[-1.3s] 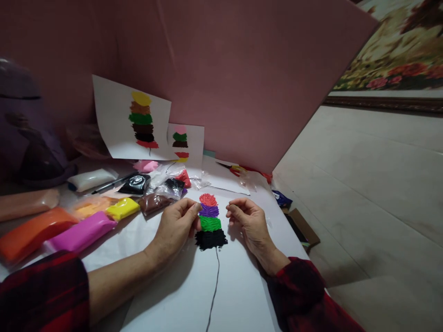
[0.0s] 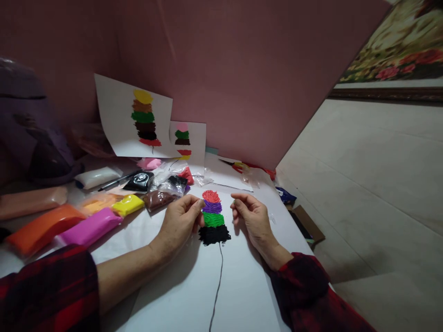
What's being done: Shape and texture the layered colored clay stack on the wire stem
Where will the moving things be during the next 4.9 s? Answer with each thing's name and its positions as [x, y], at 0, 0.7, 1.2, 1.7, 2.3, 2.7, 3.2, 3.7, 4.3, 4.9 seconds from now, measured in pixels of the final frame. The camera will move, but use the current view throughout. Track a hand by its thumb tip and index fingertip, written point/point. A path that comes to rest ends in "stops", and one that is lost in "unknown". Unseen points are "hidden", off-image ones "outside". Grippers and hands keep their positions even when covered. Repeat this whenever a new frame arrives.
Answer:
right hand: [234, 198]/[233, 198] [235, 197]/[229, 199] [234, 198]/[229, 197] [230, 201]/[227, 205] [232, 198]/[232, 203] [237, 195]/[233, 209] [233, 199]/[227, 196] [233, 199]/[230, 201] stops

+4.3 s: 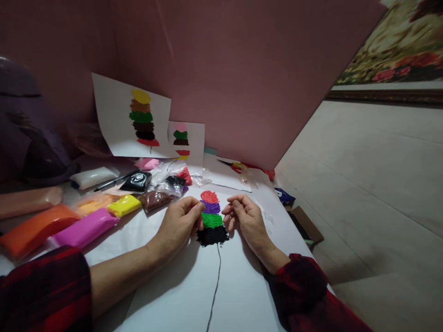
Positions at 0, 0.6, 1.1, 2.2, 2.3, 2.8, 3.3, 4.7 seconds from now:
right hand: [233, 198]/[230, 201] [233, 200]/[227, 200] [226, 203]/[229, 206] [229, 200]/[225, 201] [228, 201]/[225, 201] [228, 203]/[225, 203] [228, 202]/[225, 202] [223, 207]/[225, 215]

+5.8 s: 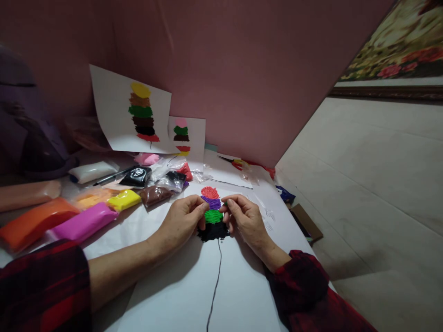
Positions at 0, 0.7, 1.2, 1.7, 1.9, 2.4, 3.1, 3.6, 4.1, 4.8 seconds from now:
right hand: [227, 199]/[222, 202] [222, 204]/[223, 208] [223, 201]/[227, 212] [223, 202]/[226, 208] [222, 203]/[225, 208] [224, 203]/[223, 206] [226, 201]/[223, 202] [222, 203]/[225, 206] [224, 201]/[225, 204] [222, 204]/[222, 207]

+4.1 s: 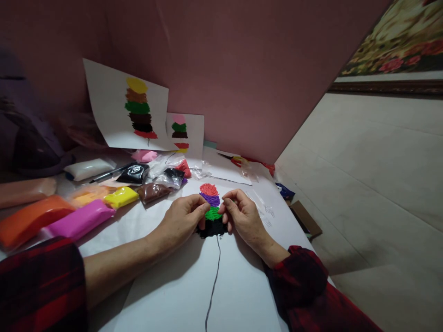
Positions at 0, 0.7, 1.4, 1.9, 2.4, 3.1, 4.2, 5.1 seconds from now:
left hand: [211, 206]/[207, 217] [210, 206]/[207, 217] [211, 206]/[207, 217] [211, 206]/[208, 217] [211, 207]/[207, 219] [210, 200]/[205, 214] [197, 187]/[194, 193] [199, 189]/[198, 197]
right hand: [223, 198]/[224, 201] [221, 200]/[220, 203] [220, 203]/[219, 208] [219, 204]/[217, 210] [222, 198]/[225, 204] [229, 192]/[230, 199] [226, 199]/[226, 197] [228, 194]/[229, 201]

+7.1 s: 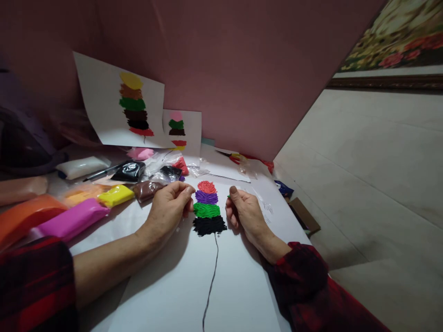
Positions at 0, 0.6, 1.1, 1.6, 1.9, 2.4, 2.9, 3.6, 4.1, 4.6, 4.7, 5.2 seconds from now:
right hand: [231, 185]/[228, 204] [228, 191]/[224, 194] [225, 190]/[228, 196] [229, 188]/[225, 197] [227, 191]/[227, 194] [229, 187]/[226, 202] [223, 194]/[223, 199] [226, 189]/[225, 205] [236, 183]/[222, 201] [220, 196]/[226, 202] [220, 195]/[227, 203] [226, 190]/[224, 202]

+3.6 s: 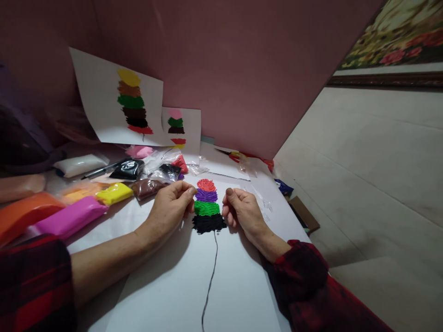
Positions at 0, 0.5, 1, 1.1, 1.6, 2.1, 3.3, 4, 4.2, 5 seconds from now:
right hand: [226, 187]/[225, 203] [235, 181]/[221, 199] [219, 193]/[225, 200] [219, 193]/[227, 201] [225, 188]/[224, 200] [226, 189]/[223, 192] [222, 191]/[220, 197] [222, 191]/[219, 197] [222, 191]/[219, 197] [221, 192]/[221, 202]

